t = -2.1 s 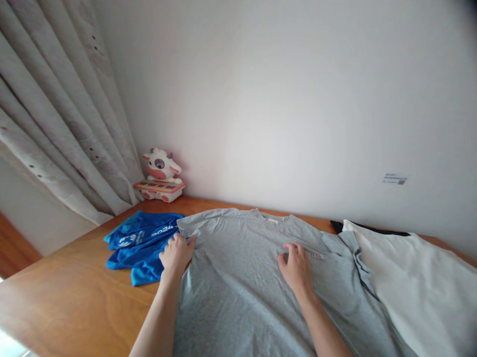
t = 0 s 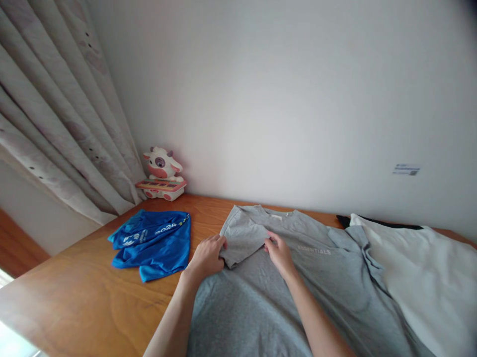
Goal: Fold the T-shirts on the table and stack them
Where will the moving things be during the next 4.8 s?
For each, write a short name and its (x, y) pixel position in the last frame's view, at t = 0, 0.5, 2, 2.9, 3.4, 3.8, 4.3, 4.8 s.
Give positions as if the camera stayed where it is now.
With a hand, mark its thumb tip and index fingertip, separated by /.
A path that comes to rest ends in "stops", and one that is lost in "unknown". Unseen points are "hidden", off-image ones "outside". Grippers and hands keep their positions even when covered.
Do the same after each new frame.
grey T-shirt: (267, 288) (267, 288) (266, 290) (267, 278) (273, 280) (274, 285) stops
left hand: (218, 259)/(227, 250) (234, 262)/(235, 259) (215, 240)/(214, 243) (249, 224)/(245, 216) (246, 221)/(245, 215) (255, 230)/(252, 222) (262, 247)/(256, 235) (261, 247)/(257, 235)
right hand: (266, 237)/(265, 231) (268, 242)/(266, 233) (271, 238)/(273, 232) (266, 243)/(264, 237) (263, 244)/(262, 235) (266, 243)/(263, 236) (317, 229)/(316, 224) (356, 246)/(355, 235)

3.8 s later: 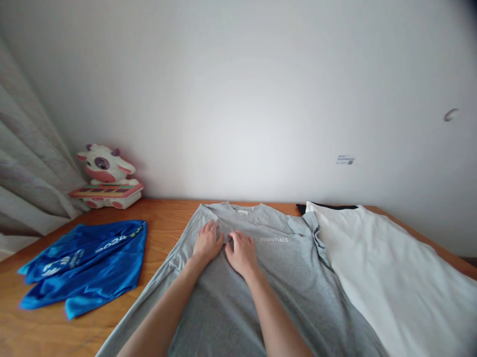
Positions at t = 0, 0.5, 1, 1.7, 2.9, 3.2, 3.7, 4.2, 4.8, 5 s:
left hand: (219, 230)/(217, 222) (225, 247)/(220, 235) stops
right hand: (229, 243)/(227, 236) (275, 221)/(275, 217) (308, 232)/(307, 222) (285, 242)/(285, 239) (299, 273)/(290, 267) (325, 259)/(325, 249) (356, 252)/(353, 251) (295, 222)/(291, 221) (274, 207)/(274, 209) (268, 210)/(270, 203)

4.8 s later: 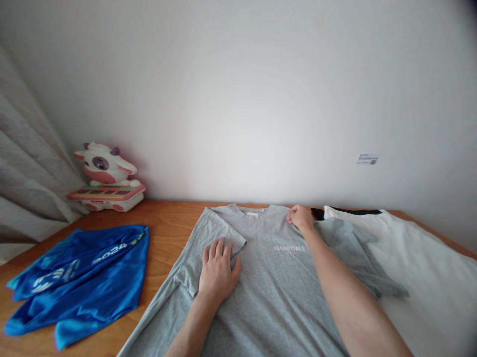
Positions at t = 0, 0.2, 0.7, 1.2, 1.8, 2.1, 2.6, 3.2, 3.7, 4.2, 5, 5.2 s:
grey T-shirt: (252, 285) (253, 285) (254, 290) (256, 292) (259, 303) (262, 306) (261, 303) (264, 305) (259, 297) (261, 287) (259, 288) (263, 289)
left hand: (236, 258)/(231, 245) (236, 258)/(232, 244) (242, 257)/(230, 238) (240, 257)/(229, 240) (238, 256)/(231, 243) (255, 259)/(258, 246) (272, 239)/(275, 239) (274, 240)/(269, 236) (281, 240)/(282, 234) (303, 218)/(297, 219) (308, 237)/(307, 230) (313, 267)/(317, 255)
right hand: (287, 211)/(287, 213) (282, 214)/(283, 207) (297, 238)/(299, 228) (356, 255)/(363, 257) (320, 286)/(314, 267) (322, 275)/(314, 276) (341, 317)/(320, 285) (334, 305)/(336, 311) (341, 274)/(340, 269) (339, 271)/(340, 276) (353, 276)/(337, 267) (352, 280)/(335, 264)

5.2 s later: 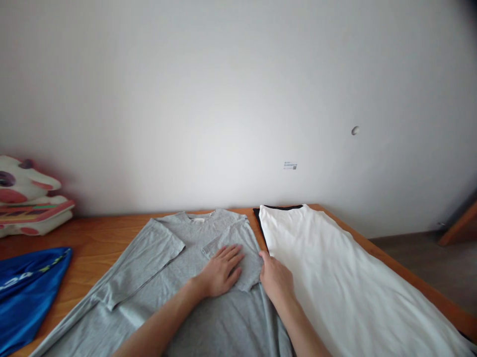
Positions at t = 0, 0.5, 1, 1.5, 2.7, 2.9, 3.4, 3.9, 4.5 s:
grey T-shirt: (191, 291) (183, 299) (184, 299) (180, 300) (180, 301) (179, 301) (182, 299) (182, 291) (183, 294)
left hand: (237, 261)/(243, 250) (238, 303)/(245, 288) (249, 290)/(249, 281) (245, 274)/(252, 270) (246, 295)/(251, 290) (255, 309)/(258, 282) (260, 332)/(264, 285) (258, 332)/(263, 282) (217, 257)/(215, 246)
right hand: (266, 265)/(259, 255) (260, 261)/(259, 257) (264, 280)/(259, 265) (272, 273)/(267, 266) (274, 278)/(266, 278) (269, 266)/(267, 273) (231, 252)/(235, 239) (229, 229)/(236, 219) (231, 229)/(236, 220)

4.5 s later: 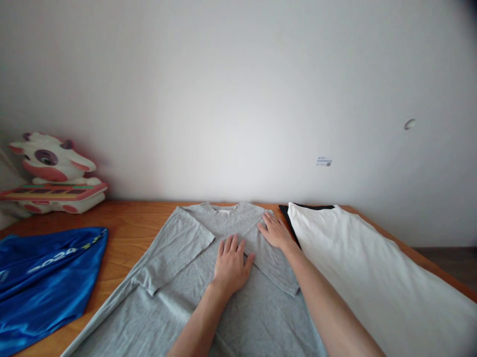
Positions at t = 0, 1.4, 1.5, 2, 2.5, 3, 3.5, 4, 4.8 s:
left hand: (250, 252)/(246, 240) (223, 236)/(225, 227) (212, 242)/(212, 229) (210, 248)/(203, 234) (210, 241)/(204, 229) (210, 235)/(205, 224) (217, 243)/(216, 231) (207, 241)/(196, 230) (218, 210)/(206, 203)
right hand: (260, 224)/(263, 215) (266, 262)/(273, 244) (267, 262)/(274, 244) (242, 244)/(249, 231) (238, 242)/(246, 229) (236, 236)/(245, 225) (238, 242)/(243, 230) (237, 243)/(252, 228) unknown

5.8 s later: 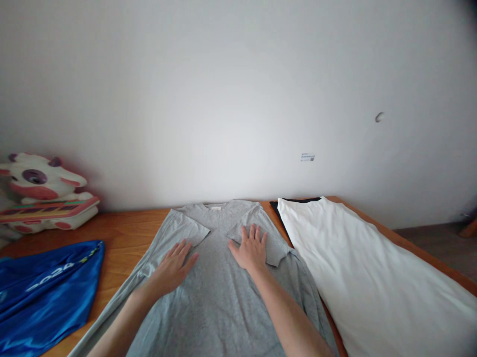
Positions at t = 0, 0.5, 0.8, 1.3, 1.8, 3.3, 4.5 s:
grey T-shirt: (214, 283) (214, 283) (214, 283) (214, 283) (214, 289) (210, 293) (219, 290)
left hand: (193, 260)/(192, 248) (169, 260)/(176, 250) (170, 268)/(179, 254) (172, 270)/(177, 262) (172, 270)/(175, 270) (183, 293)/(172, 268) (230, 248)/(232, 237)
right hand: (232, 242)/(245, 228) (258, 238)/(249, 234) (252, 253)/(254, 238) (234, 234)/(226, 233) (232, 228)/(228, 231) (191, 250)/(203, 234) (278, 265)/(267, 261)

